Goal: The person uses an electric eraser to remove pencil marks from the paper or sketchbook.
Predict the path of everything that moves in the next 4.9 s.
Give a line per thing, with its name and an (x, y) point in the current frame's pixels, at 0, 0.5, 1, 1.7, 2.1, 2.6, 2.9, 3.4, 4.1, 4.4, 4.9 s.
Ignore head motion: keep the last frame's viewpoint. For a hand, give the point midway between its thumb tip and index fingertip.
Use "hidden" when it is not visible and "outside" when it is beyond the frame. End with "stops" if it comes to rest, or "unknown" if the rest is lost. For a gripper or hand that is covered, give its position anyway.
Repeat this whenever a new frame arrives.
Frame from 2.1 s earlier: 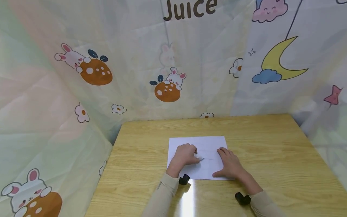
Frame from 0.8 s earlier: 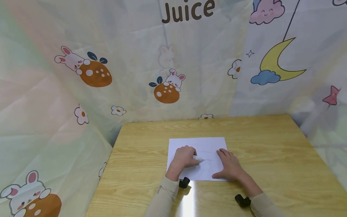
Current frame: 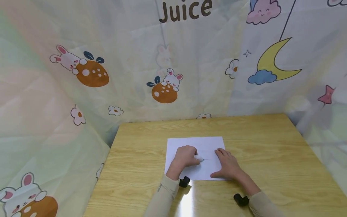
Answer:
white electric eraser: (198, 158) (199, 158) (199, 158) (204, 158) (205, 158) (205, 158) (204, 158) (206, 158) (207, 158) (200, 157) (189, 157)
left hand: (198, 159) (199, 160) (199, 160) (203, 160) (204, 160) (205, 160) (206, 160) (206, 160) (207, 159) (201, 159) (190, 159)

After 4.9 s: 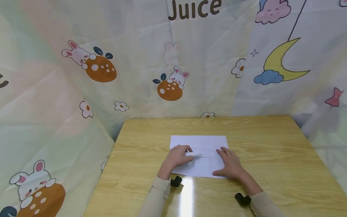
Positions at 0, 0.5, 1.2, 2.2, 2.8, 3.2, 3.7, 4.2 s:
white electric eraser: (192, 154) (178, 152) (160, 147) (148, 141) stops
left hand: (194, 156) (179, 154) (161, 149) (149, 142) (147, 139) (149, 140) stops

